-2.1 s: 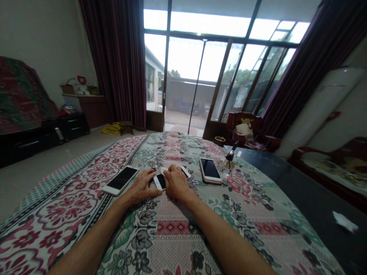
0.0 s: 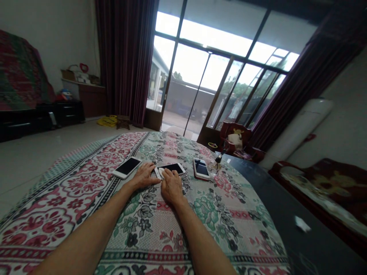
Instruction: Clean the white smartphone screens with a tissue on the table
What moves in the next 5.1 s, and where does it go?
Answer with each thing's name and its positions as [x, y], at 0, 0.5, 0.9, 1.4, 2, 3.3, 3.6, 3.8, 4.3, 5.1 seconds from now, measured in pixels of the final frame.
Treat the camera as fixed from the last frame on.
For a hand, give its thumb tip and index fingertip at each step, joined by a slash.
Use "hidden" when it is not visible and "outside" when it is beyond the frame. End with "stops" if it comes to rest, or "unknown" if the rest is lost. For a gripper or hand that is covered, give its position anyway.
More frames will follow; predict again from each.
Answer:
white tissue: [161, 173] [179, 167] [159, 172] [181, 167] [158, 169] [162, 177] [158, 171] [157, 169] [157, 171] [163, 180]
left hand: [157, 180]/[157, 168] [159, 180]/[157, 167] [159, 179]/[158, 168] [159, 179]/[158, 167] [158, 178]/[158, 168] [159, 181]/[159, 169] [159, 180]/[158, 170] [158, 180]/[157, 172] [157, 180]/[158, 171] [150, 176]/[158, 169]
right hand: [165, 180]/[161, 172] [179, 171]/[177, 170] [165, 176]/[160, 174] [182, 168]/[180, 165] [163, 172]/[158, 171] [165, 174]/[157, 171] [164, 175]/[155, 175] [163, 176]/[155, 177] [164, 177]/[157, 178] [170, 179]/[160, 180]

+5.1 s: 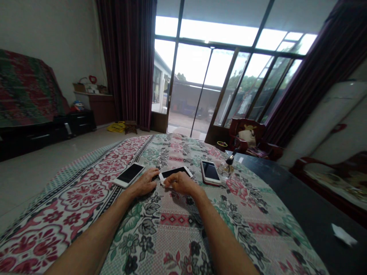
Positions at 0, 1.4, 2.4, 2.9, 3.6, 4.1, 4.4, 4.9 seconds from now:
white smartphone: [175, 173] [171, 176] [173, 178] [174, 176] [171, 178] [173, 177] stops
white tissue: [167, 187] [172, 176] [186, 172] [187, 168] [173, 168] [172, 167] [171, 170] [166, 172]
left hand: [154, 183]/[163, 175] [167, 185]/[163, 172] [164, 189]/[163, 174] [163, 187]/[164, 171] [168, 187]/[165, 174] [174, 190]/[167, 176] [169, 190]/[166, 183] [161, 181]/[167, 182]
right hand: [175, 186]/[164, 188] [179, 181]/[171, 179] [189, 174]/[184, 171] [190, 174]/[184, 165] [179, 178]/[171, 172] [180, 177]/[171, 171] [179, 177]/[170, 173] [176, 177]/[167, 174]

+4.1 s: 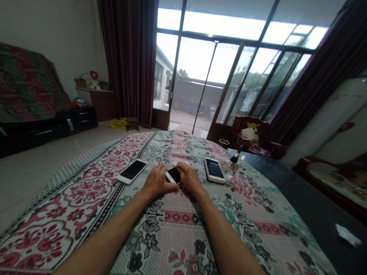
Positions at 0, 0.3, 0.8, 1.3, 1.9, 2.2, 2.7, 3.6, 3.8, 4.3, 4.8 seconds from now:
white smartphone: [177, 174] [178, 177] [178, 176] [173, 177] [176, 172] [173, 166] [174, 163] [168, 173] [169, 173] [168, 174] [166, 174]
white tissue: [175, 164] [174, 167] [169, 169] [189, 161] [186, 168] [185, 164] [185, 161] [183, 154] [183, 153] [180, 153] [178, 151]
left hand: [177, 187]/[170, 173] [172, 187]/[169, 180] [165, 178]/[170, 179] [162, 187]/[167, 175] [175, 182]/[179, 171] [174, 176]/[176, 163] [169, 171]/[172, 157] [169, 173]/[174, 161] stops
right hand: [183, 174]/[174, 168] [182, 174]/[173, 171] [179, 174]/[170, 171] [194, 167]/[187, 159] [190, 170]/[184, 164] [190, 167]/[183, 161] unknown

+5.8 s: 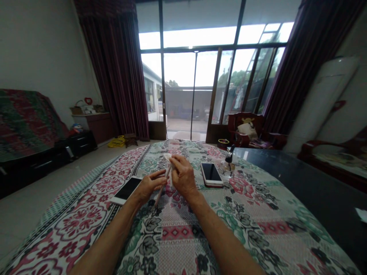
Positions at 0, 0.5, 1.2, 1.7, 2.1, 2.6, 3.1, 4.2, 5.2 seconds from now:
white smartphone: [163, 186] [161, 186] [171, 187] [169, 193] [165, 194] [165, 194] [171, 195] [171, 191] [173, 191]
white tissue: [169, 160] [165, 166] [177, 170] [171, 175] [156, 184] [156, 182] [166, 182] [208, 230] [208, 230]
left hand: [167, 179]/[166, 170] [168, 176]/[166, 174] [172, 195]/[174, 180] [154, 204]/[155, 189] [155, 201]/[152, 194] [155, 201]/[155, 186] [155, 203]/[160, 184] [161, 199]/[155, 193] [161, 193]/[159, 199]
right hand: [176, 169]/[166, 159] [172, 177]/[163, 169] [184, 175]/[175, 171] [179, 178]/[170, 176] [163, 185]/[154, 183] [164, 185]/[157, 185] [174, 185]/[167, 188] [193, 201]/[189, 205] [181, 202]/[179, 194]

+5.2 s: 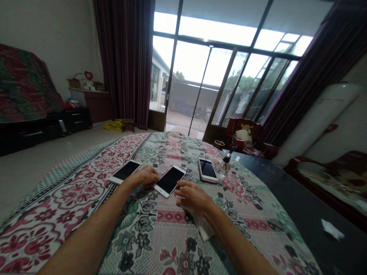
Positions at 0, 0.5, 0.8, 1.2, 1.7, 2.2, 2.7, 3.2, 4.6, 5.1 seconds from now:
white smartphone: [170, 180] [171, 179] [174, 183] [175, 176] [177, 175] [180, 173] [204, 159] [211, 166] [207, 167] [207, 167]
white smartphone: [126, 171] [126, 171] [126, 171] [126, 171] [126, 171] [126, 171] [126, 171] [126, 171] [126, 171] [140, 172]
left hand: [159, 180]/[156, 185] [171, 188]/[158, 188] [161, 196]/[163, 182] [163, 177]/[162, 173] [170, 174]/[171, 170] [177, 173]/[176, 171] [200, 161]/[199, 152] [208, 165]/[207, 158] [123, 165]/[125, 164] unknown
right hand: [179, 190]/[177, 183] [181, 191]/[177, 187] [190, 181]/[185, 173] [185, 181]/[186, 170] [177, 188]/[183, 172] [177, 185]/[183, 173] [202, 169]/[209, 160] [207, 173]/[213, 168] [146, 179]/[145, 172] [128, 183]/[131, 175]

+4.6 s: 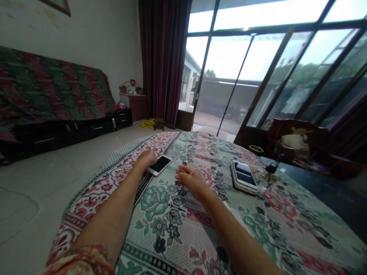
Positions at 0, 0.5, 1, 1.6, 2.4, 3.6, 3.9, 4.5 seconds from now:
white smartphone: [159, 164] [171, 167] [183, 170] [199, 176] stops
white tissue: [244, 223] [244, 223] [244, 223] [244, 223] [236, 235] [201, 171] [196, 168] [204, 195]
right hand: [178, 175]/[177, 168] [163, 176]/[165, 168] [183, 179]/[187, 173] [205, 187]/[204, 177] [221, 216]/[218, 216] [204, 173]/[199, 174] [199, 170]/[196, 172] [200, 184]/[194, 183]

